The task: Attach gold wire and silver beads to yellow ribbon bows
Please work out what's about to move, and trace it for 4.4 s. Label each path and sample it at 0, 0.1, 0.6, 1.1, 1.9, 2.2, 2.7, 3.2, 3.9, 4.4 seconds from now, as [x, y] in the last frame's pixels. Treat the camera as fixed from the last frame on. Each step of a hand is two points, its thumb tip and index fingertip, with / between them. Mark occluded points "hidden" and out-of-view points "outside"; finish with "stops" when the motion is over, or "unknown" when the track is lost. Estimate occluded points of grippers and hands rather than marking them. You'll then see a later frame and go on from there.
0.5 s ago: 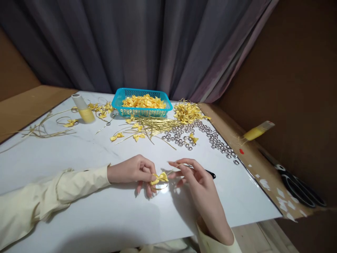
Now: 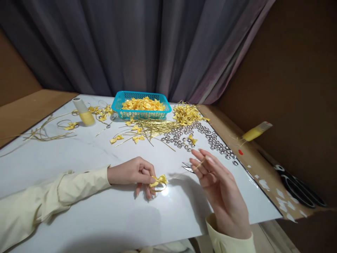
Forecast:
yellow ribbon bow with gold wire loop: [159, 181] [159, 182] [159, 179] [162, 173] [165, 175] [165, 176] [166, 176] [166, 177] stops
thin sewing needle with thread: [199, 165] [209, 165] [257, 176] [166, 176] [169, 181] [169, 186] [169, 185] [169, 186] [169, 188] [170, 189]
left hand: [160, 182]/[153, 187] [160, 183]/[152, 187] [162, 179]/[153, 184] [164, 177]/[161, 182] [164, 176]/[167, 187] [165, 177]/[168, 188] [166, 177]/[169, 188] [164, 177]/[165, 188] [164, 178]/[166, 189] [164, 179]/[166, 191]
right hand: [206, 157]/[201, 150] [216, 156]/[212, 150] [257, 164]/[262, 149] [169, 178]/[161, 182] [174, 187]/[165, 186] [174, 191]/[165, 189] [174, 192]/[166, 189] [175, 193]/[166, 191] [178, 196]/[169, 191] [180, 195]/[168, 195]

